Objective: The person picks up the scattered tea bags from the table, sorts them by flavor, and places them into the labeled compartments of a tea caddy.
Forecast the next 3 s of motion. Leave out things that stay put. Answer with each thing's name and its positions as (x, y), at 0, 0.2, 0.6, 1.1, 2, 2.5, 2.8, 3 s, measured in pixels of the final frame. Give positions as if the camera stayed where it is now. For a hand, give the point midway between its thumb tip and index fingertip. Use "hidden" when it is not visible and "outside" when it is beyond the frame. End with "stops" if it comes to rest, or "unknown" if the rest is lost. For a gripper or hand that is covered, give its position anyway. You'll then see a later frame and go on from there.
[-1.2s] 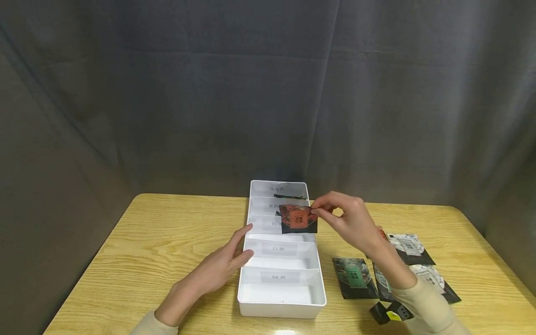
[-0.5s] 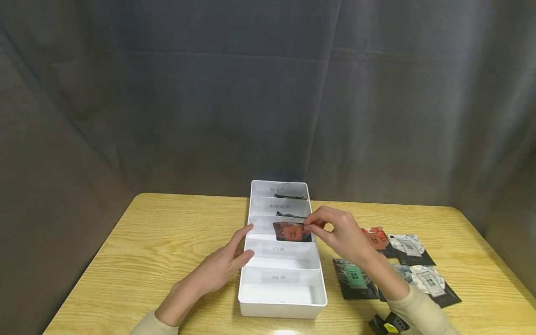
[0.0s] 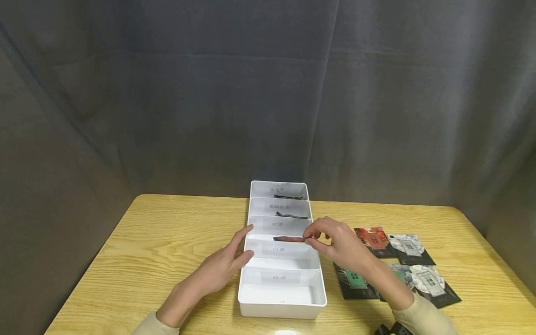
right hand: (305, 236) (306, 237) (314, 234) (315, 225) (356, 218) (366, 219) (365, 224) (365, 225)

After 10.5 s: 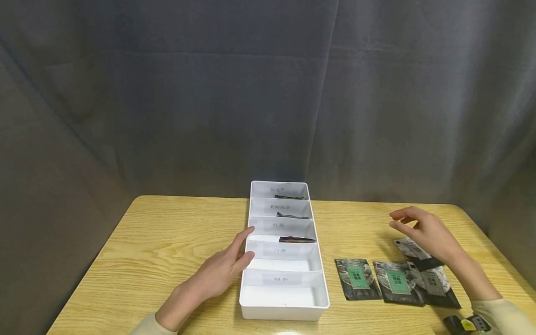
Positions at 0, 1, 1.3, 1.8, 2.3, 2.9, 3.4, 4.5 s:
white and black tea bag: (417, 253) (417, 253) (419, 252) (420, 253) (406, 241) (390, 228) (373, 225) (346, 229)
right hand: (384, 217) (404, 234) (403, 235) (408, 234) (408, 225) (396, 213) (381, 213) (359, 219)

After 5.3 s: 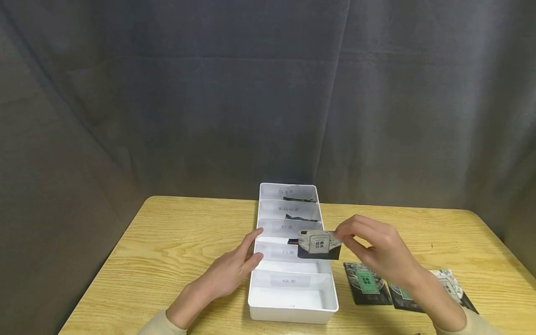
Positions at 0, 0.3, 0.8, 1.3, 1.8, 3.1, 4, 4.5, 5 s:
white and black tea bag: (319, 245) (312, 249) (307, 264) (310, 272) stops
right hand: (335, 236) (326, 241) (321, 254) (324, 267) (335, 261) (387, 252) (414, 255) (435, 259) (438, 269)

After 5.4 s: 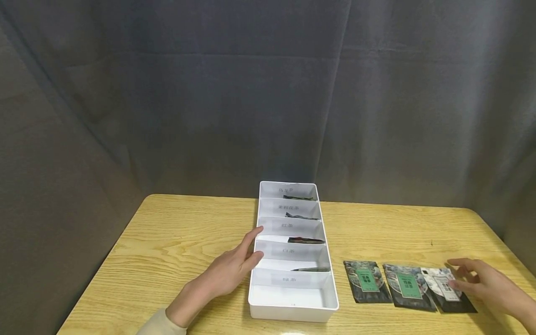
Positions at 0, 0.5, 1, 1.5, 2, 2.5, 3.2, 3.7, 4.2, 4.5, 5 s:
white and black tea bag: (447, 289) (444, 289) (448, 282) (443, 263) (422, 252) (386, 240) (337, 237) (311, 244) (308, 258) (309, 268) (309, 268)
green and black tea bag: (409, 287) (409, 287) (408, 296) (410, 304) stops
right hand: (436, 266) (431, 266) (445, 263) (446, 246) (430, 236) (397, 230) (350, 229) (322, 234) (319, 247) (323, 255) (342, 242)

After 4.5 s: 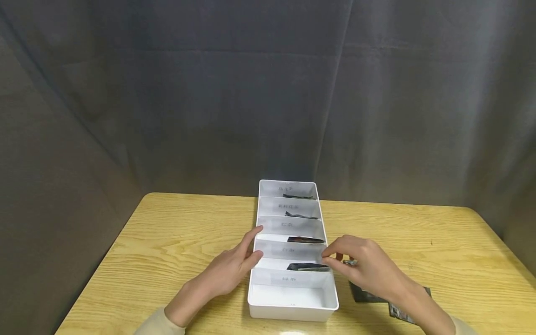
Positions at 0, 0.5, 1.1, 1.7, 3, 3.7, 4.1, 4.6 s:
green and black tea bag: (363, 292) (363, 292) (363, 292) (363, 292) (367, 281) (368, 278) (364, 267) (365, 263)
right hand: (323, 255) (342, 242) (359, 248) (365, 255) (363, 263) (365, 261) (366, 250) (371, 247)

